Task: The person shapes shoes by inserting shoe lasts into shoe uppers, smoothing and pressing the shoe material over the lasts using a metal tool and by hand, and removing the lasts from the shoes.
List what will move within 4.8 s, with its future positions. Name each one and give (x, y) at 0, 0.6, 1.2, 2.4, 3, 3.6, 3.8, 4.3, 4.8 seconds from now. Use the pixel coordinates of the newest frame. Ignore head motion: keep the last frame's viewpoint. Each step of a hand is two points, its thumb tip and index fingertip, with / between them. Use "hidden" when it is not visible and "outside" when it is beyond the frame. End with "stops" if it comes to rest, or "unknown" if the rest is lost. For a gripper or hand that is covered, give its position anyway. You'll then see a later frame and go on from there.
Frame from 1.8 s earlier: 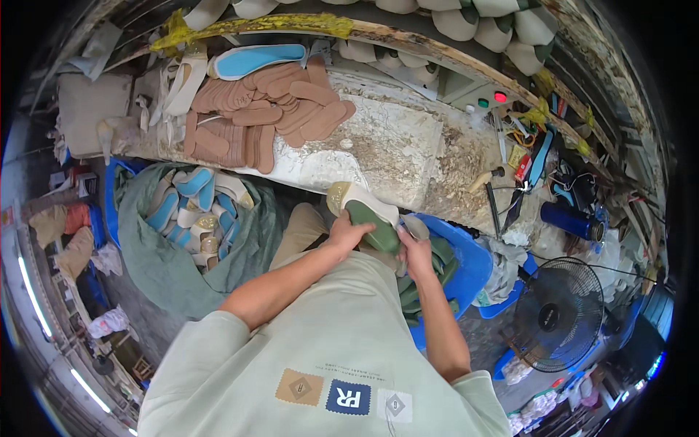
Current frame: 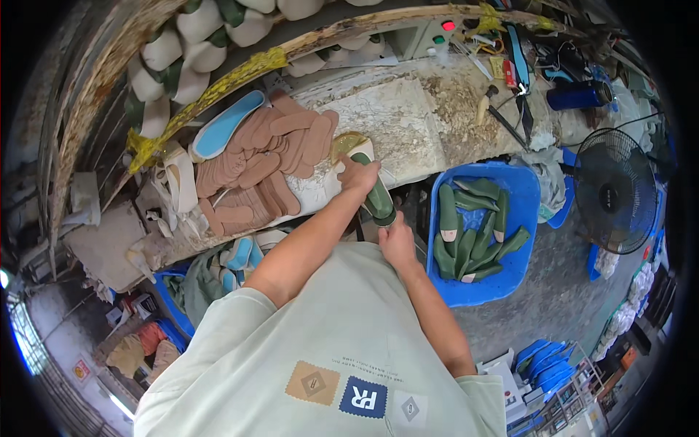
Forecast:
white flat shoe with gold toe: (360, 162) (365, 160) (389, 182) (387, 215) (458, 287) (441, 366) (437, 367) (452, 230) (383, 255)
green shoe last: (375, 194) (376, 191) (391, 203) hidden (456, 214) (442, 313) (445, 312) hidden hidden
metal shoehorn: (388, 223) (376, 225) (401, 233) (459, 105) stops
left hand: (376, 169)/(340, 156) (377, 169)/(339, 157) (398, 186)/(347, 178) (375, 205)/(366, 184) (416, 285)/(416, 242) (452, 355)/(463, 300) (459, 335)/(460, 291) (421, 320)/(417, 287) (334, 229)/(374, 207)
right hand: (381, 229)/(392, 217) (381, 236)/(390, 226) (405, 240)/(410, 235) (393, 221)/(392, 208) (477, 251)/(435, 210) (429, 331)/(423, 309) (431, 322)/(428, 307) (510, 150)/(498, 163) (436, 258)/(406, 243)

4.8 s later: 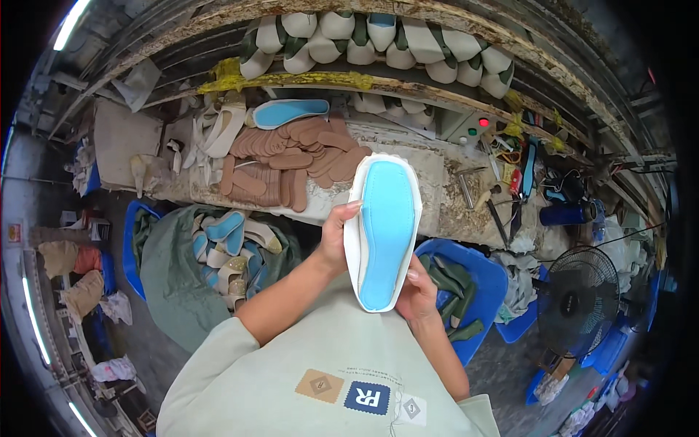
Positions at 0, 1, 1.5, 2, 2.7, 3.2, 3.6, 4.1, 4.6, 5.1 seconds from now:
white flat shoe with gold toe: (383, 229) (242, 100) (211, 74) stops
white flat shoe with gold toe: (226, 128) (231, 127) (230, 134) (284, 250) (330, 296) (344, 309) (331, 304) (334, 298) (370, 241) (345, 176)
green shoe last: hidden hidden (435, 333) (435, 333) (435, 333) (435, 333) (435, 333) (440, 335) (480, 335) (362, 213)
left hand: (351, 204)/(385, 205) (223, 145)/(215, 142) (225, 147)/(226, 136) (266, 266)/(259, 252) (309, 305)/(299, 295) (329, 321)/(317, 305) (319, 319)/(311, 293) (316, 311)/(309, 286) (363, 203)/(381, 221) (336, 151)/(363, 171)
right hand: (412, 270)/(391, 253) (279, 59)/(286, 58) (387, 342)/(384, 344) (392, 346)/(389, 347) (420, 356)/(417, 359) (428, 346)/(431, 352) (412, 329)/(419, 345) (431, 325)/(423, 334) (478, 349)/(466, 311) (305, 272)/(358, 242)

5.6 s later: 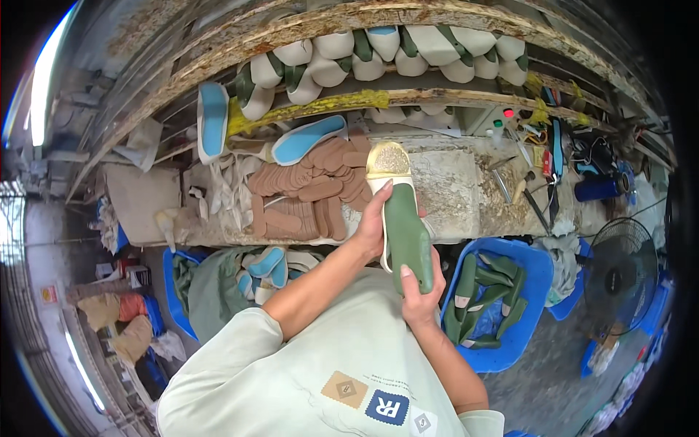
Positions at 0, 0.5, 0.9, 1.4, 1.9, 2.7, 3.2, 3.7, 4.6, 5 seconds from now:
white flat shoe with gold toe: (389, 191) (392, 209) (412, 250) (385, 221) (420, 213) (420, 215) (421, 218) (420, 252) (447, 323) (458, 332)
green shoe last: (408, 235) (421, 253) (408, 287) (391, 270) (422, 255) (435, 240) (435, 221) (429, 223) (473, 305) (482, 327)
metal shoehorn: (501, 186) (501, 186) (501, 186) (497, 176) (443, 257) (424, 278) (427, 268) (500, 184) stops
left hand: (385, 181)/(414, 191) (381, 201)/(417, 204) (402, 274)/(392, 245) (393, 263)/(365, 221) (416, 248)/(406, 205) (433, 222)/(405, 208) (432, 227)/(404, 208) (425, 200)/(421, 209) (434, 338)/(437, 289) (476, 363)/(486, 312)
right hand: (405, 270)/(421, 241) (414, 279)/(431, 245) (406, 326)/(408, 291) (491, 179)/(501, 173) (456, 265)/(453, 255) (418, 276)/(430, 276) (418, 285)/(423, 281) (469, 228)/(467, 196) (463, 332)/(447, 289) (454, 343)/(448, 313)

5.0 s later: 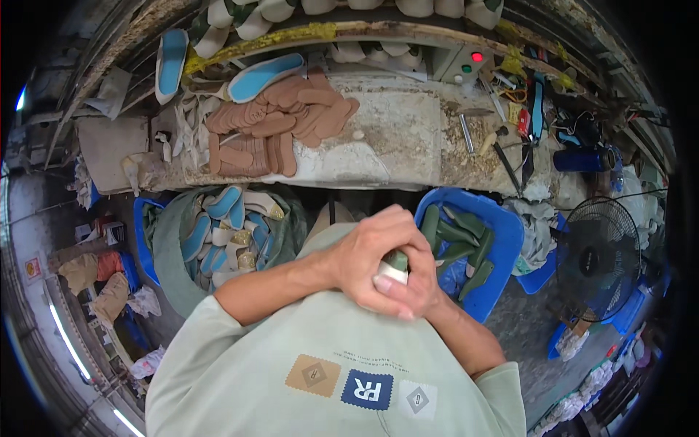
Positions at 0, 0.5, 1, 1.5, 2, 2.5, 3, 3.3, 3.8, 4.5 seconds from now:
white flat shoe with gold toe: (391, 275) (396, 193) (378, 200) (257, 111) (216, 71) (183, 41) stops
white flat shoe with gold toe: (265, 76) (265, 76) (265, 76) (265, 76) (265, 76) (266, 76) (324, 214) (374, 204) (411, 140) (350, 119)
green shoe last: (454, 253) (454, 253) (454, 253) (454, 253) (454, 253) (454, 253) (454, 253) (451, 251) (487, 233) (354, 154)
left hand: (404, 313)/(419, 252) (263, 151)/(289, 121) (307, 179)/(387, 170) (232, 133)/(223, 106) (244, 85)/(242, 90) (217, 93)/(202, 83) (271, 181)/(293, 185) (282, 171)/(318, 157) (378, 113)/(395, 96) (349, 113)/(386, 116)
right hand: (379, 284)/(377, 249) (494, 230)/(462, 209) (399, 217)/(397, 225) (369, 179)/(364, 189) (384, 245)/(383, 255) (411, 263)/(413, 269) (461, 255)/(458, 263) (451, 252)/(461, 259) (482, 285)/(495, 257) (367, 209)/(403, 172)

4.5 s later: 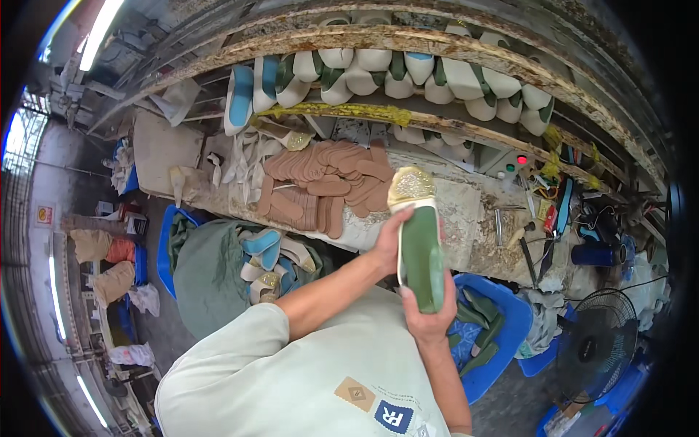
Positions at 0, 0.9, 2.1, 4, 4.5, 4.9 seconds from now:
white flat shoe with gold toe: (413, 213) (405, 210) (422, 238) (406, 352) (419, 312) (409, 286)
green shoe last: (422, 257) (391, 245) (425, 244) (411, 349) hidden hidden
metal shoehorn: (499, 226) (424, 261) (415, 290) (496, 189) stops
left hand: (412, 206)/(440, 213) (394, 246)/(392, 205) (426, 251)/(399, 229) (397, 389)/(441, 324) (356, 253)/(385, 243) (379, 266)/(412, 257)
right hand: (408, 291)/(445, 266) (442, 269)/(441, 271) (398, 302)/(402, 308) (383, 370)/(398, 328) (452, 357)/(449, 331) (410, 321)/(417, 310)

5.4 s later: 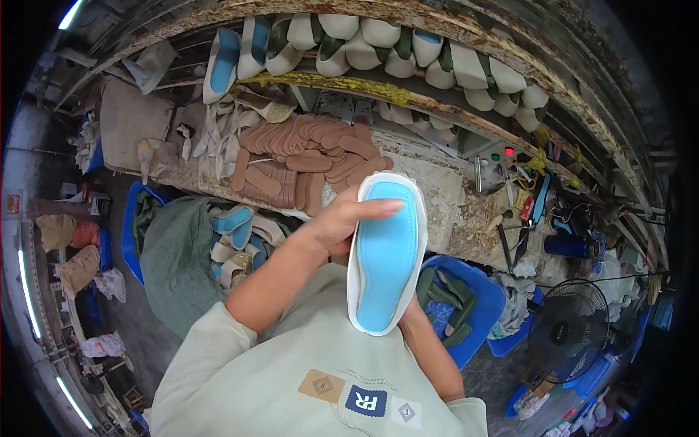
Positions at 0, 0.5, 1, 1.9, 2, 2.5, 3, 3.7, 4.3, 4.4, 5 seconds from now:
white flat shoe with gold toe: (386, 253) (385, 265) (357, 211) hidden hidden hidden hidden hidden hidden hidden hidden
white flat shoe with gold toe: (264, 106) (264, 106) (264, 106) (275, 116) (281, 118) (351, 200) (386, 239) (450, 263) (365, 242) (346, 245) (344, 251)
left hand: (385, 207)/(406, 203) (400, 245)/(414, 223) (332, 179)/(339, 179) (266, 104)/(265, 103) (269, 111)/(266, 110) (368, 192)/(380, 183) (392, 239)/(399, 236) (458, 263)/(462, 243) (383, 212)/(386, 228) (359, 215)/(366, 229) (358, 225)/(358, 236)
right hand: (385, 260)/(372, 245) (369, 247)/(358, 237) (389, 228)/(374, 223) (363, 146)/(369, 141) (353, 168)/(358, 162) (411, 200)/(398, 205) (410, 255)/(402, 245) (418, 293)/(427, 278) (396, 309)/(397, 312) (403, 324)/(405, 331) (422, 354)/(427, 367)

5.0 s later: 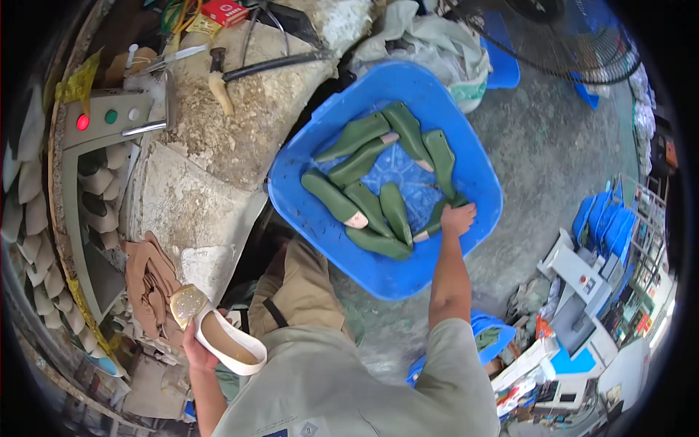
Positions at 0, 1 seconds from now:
white flat shoe with gold toe: (218, 331) (126, 409)
green shoe last: (441, 216) (256, 378)
left hand: (189, 321)/(210, 308) (121, 344)/(129, 301)
right hand: (447, 206)/(469, 204) (345, 385)/(328, 335)

